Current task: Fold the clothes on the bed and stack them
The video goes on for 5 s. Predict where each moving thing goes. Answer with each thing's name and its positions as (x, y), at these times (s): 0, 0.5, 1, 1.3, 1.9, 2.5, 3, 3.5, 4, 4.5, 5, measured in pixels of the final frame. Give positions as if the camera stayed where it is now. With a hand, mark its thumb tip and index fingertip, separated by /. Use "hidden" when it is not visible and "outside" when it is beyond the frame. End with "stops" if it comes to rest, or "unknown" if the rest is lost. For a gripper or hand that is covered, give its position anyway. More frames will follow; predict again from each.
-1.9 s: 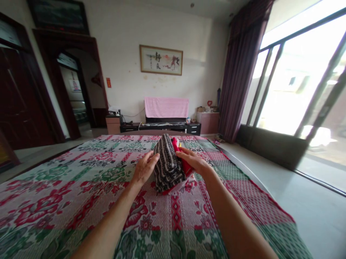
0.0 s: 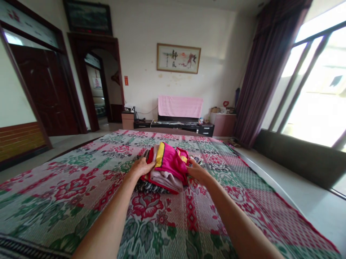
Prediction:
pile of folded clothes with pink and yellow garment: (167, 168) (161, 165) (155, 159) (157, 157) (158, 155) (156, 155) (148, 152) (145, 151) (144, 150) stops
white shirt with colorful print: (196, 161) (186, 157) (182, 151) (182, 153) (182, 153) (181, 154) (172, 160) (168, 165) (166, 166) stops
left hand: (156, 161)/(149, 163) (156, 157)/(155, 149) (136, 153)/(137, 147) (160, 158)/(161, 157) (157, 168)/(158, 159) (156, 179)/(159, 161) (127, 160)/(137, 153) (147, 170)/(152, 157) (132, 160)/(142, 154) (151, 170)/(159, 164) (154, 168)/(157, 167)
right hand: (180, 165)/(181, 160) (176, 168)/(176, 156) (172, 157)/(175, 150) (178, 159)/(176, 157) (176, 161)/(175, 158) (177, 162)/(173, 159) (164, 169)/(161, 163) (173, 167)/(170, 158) (169, 168)/(165, 160) (172, 166)/(168, 160) (176, 159)/(173, 159)

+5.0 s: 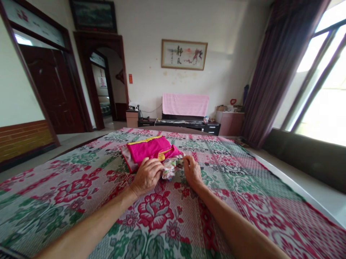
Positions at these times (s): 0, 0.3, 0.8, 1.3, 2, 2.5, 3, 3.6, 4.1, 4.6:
white shirt with colorful print: (172, 166) (175, 173) (181, 183) (186, 186) (188, 180) (190, 175) (189, 175) (189, 164) (188, 164) (186, 159)
left hand: (162, 170)/(165, 169) (149, 156)/(153, 156) (153, 166)/(162, 159) (161, 173)/(166, 169) (156, 171)/(165, 162) (156, 169)/(163, 160) (157, 169)/(159, 170) (156, 169)/(159, 169) (151, 159)/(154, 158) (155, 148)/(158, 148)
right hand: (186, 160)/(182, 160) (187, 150)/(184, 151) (207, 154)/(205, 152) (196, 154)/(192, 153) (191, 157)/(188, 162) (216, 150)/(214, 145) (184, 181)/(181, 183) (202, 146)/(197, 147) (203, 151)/(197, 151) (206, 145)/(203, 147)

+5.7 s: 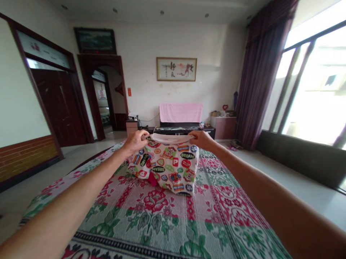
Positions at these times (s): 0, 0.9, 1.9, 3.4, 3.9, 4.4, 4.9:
white shirt with colorful print: (166, 165) (164, 155) hidden (108, 158) (103, 161) (103, 164) (103, 164)
left hand: (147, 139)/(148, 136) (148, 134)/(153, 129) unknown
right hand: (192, 140)/(187, 138) (180, 124)/(181, 128) (170, 133)/(170, 131) (174, 172)/(170, 172) stops

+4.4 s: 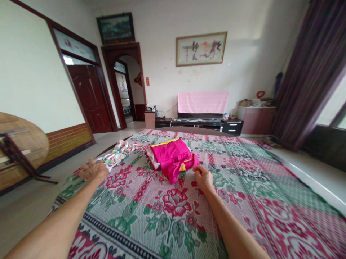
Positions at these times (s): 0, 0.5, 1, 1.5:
left hand: (107, 166)/(107, 164) (110, 168)/(109, 165) (162, 159)/(161, 153) (161, 157)/(161, 155)

